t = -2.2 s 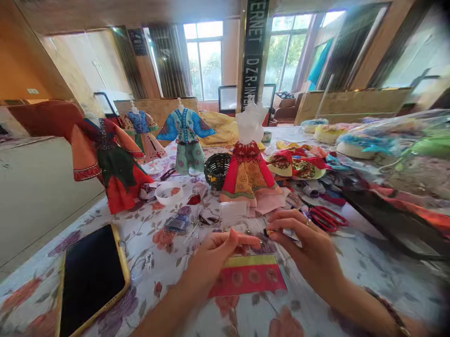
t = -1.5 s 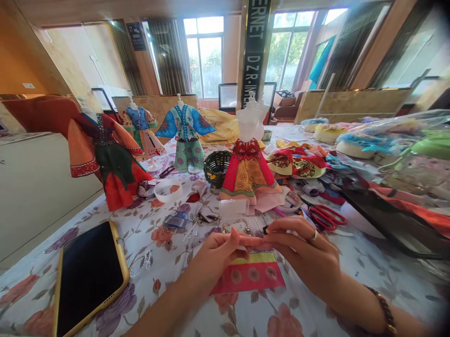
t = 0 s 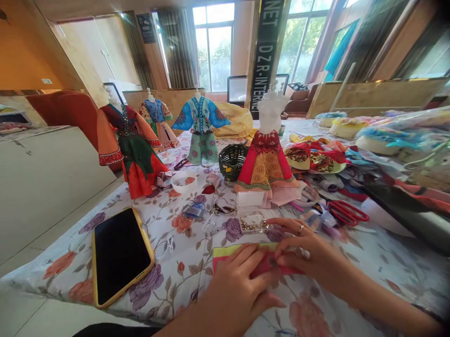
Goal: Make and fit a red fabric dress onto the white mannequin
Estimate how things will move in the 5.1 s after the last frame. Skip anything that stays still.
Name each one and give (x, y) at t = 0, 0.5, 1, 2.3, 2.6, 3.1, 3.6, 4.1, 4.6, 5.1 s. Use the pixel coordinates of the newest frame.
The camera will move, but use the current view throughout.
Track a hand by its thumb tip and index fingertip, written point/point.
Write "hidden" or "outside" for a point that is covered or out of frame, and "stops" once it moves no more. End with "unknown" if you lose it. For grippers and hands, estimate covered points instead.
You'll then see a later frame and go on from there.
left hand: (289, 306)/(284, 275) (288, 309)/(283, 275) (287, 307)/(280, 275) (288, 305)/(280, 273) (287, 304)/(280, 274) (285, 304)/(278, 275) (289, 313)/(279, 279) (297, 323)/(290, 288) (295, 327)/(285, 285) (295, 327)/(286, 285)
right hand: (274, 252)/(277, 260) (273, 250)/(272, 258) (275, 251)/(267, 255) (294, 260)/(270, 264) stops

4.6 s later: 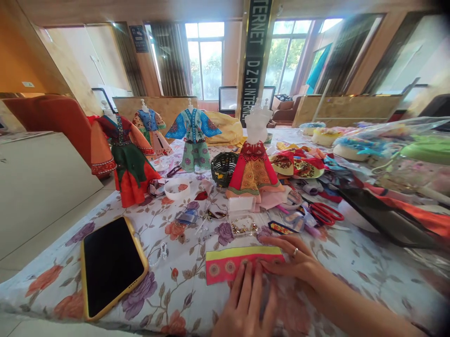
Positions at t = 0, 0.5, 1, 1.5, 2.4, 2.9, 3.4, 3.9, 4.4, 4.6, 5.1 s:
pink-red fabric strip with yellow edge: (245, 261) (245, 261) (245, 261) (245, 261) (245, 261) (245, 261) (245, 259) (246, 265) (253, 266) (254, 266) (258, 262)
left hand: (281, 320)/(273, 283) (281, 320)/(274, 283) (270, 311)/(273, 280) (267, 306)/(271, 281) (275, 314)/(270, 282) (281, 330)/(265, 282) (276, 310)/(250, 272) (238, 258)/(235, 273) (254, 312)/(256, 294) (254, 321)/(254, 301) (257, 303)/(260, 295)

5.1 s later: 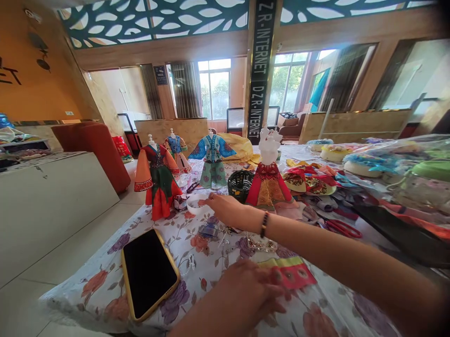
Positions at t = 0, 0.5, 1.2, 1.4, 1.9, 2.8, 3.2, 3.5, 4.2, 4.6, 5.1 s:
white tape roll: (198, 205) (198, 205) (226, 219) (230, 224) (232, 224) (234, 222) (232, 223) (230, 227) (229, 225) (230, 226) (226, 220)
left hand: (286, 310)/(288, 304) (239, 258)/(234, 267) (237, 233)/(231, 236) (243, 234)/(237, 242) (243, 231)/(239, 239) (245, 228)/(248, 226) (249, 233)/(250, 239) (249, 240)/(252, 240) (247, 238)/(253, 232) (248, 238)/(254, 235) (244, 238)/(251, 234)
right hand: (211, 213)/(207, 207) (205, 211)/(204, 205) (242, 226)/(235, 213) (248, 222)/(246, 209) (248, 235)/(245, 238) (256, 204)/(253, 206) (250, 212)/(249, 218) (254, 214)/(253, 224) (251, 217)/(254, 227) (249, 220)/(252, 223) (255, 218)/(251, 224)

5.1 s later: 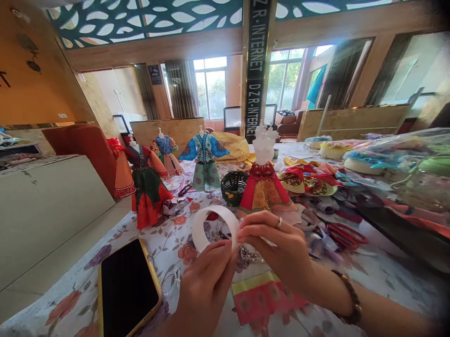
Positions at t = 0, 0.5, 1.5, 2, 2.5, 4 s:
white tape roll: (215, 230) (213, 229) (215, 244) (222, 257) (218, 256) (206, 220)
left hand: (232, 256)/(240, 250) (225, 261)/(239, 249) (228, 252)/(229, 271) (234, 244)/(219, 276) (231, 250)/(211, 280) (212, 225)/(207, 237)
right hand: (245, 231)/(239, 239) (250, 231)/(240, 246) (237, 236)/(244, 218) (238, 243)/(243, 223) (236, 246)/(241, 228) (288, 234)/(283, 235)

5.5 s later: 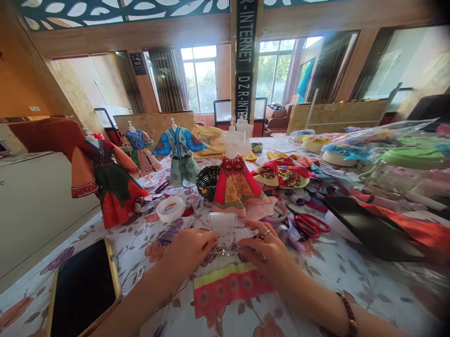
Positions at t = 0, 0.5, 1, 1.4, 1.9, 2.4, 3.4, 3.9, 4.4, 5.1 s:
left hand: (213, 239)/(215, 245) (221, 231)/(221, 235) (216, 233)/(219, 234) (221, 238)/(224, 243) (223, 240)/(229, 244) (225, 240)/(229, 244) (228, 235)/(233, 239) (228, 222)/(232, 232) (228, 224)/(233, 231) (228, 227)/(236, 231)
right hand: (245, 246)/(237, 247) (242, 247)/(235, 254) (244, 248)/(242, 260) (244, 248)/(241, 260) (244, 248)/(240, 261) (243, 248)/(239, 260) (242, 248)/(238, 257) (244, 235)/(245, 225) (247, 236)/(247, 224) (251, 231)/(249, 221)

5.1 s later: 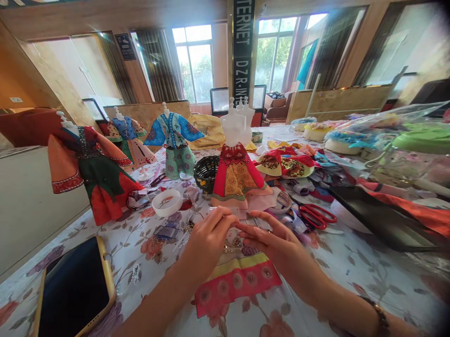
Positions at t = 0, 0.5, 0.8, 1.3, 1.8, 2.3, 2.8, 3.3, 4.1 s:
left hand: (230, 221)/(238, 225) (230, 221)/(239, 224) (231, 223)/(241, 224) (229, 219)/(239, 214) (235, 219)/(238, 224) (231, 222)/(237, 226) (228, 218)/(232, 224) stops
right hand: (256, 226)/(252, 214) (256, 224)/(254, 213) (257, 224)/(254, 212) (258, 221)/(255, 213) (255, 229)/(253, 217) (254, 231)/(250, 220) (252, 238)/(246, 218) stops

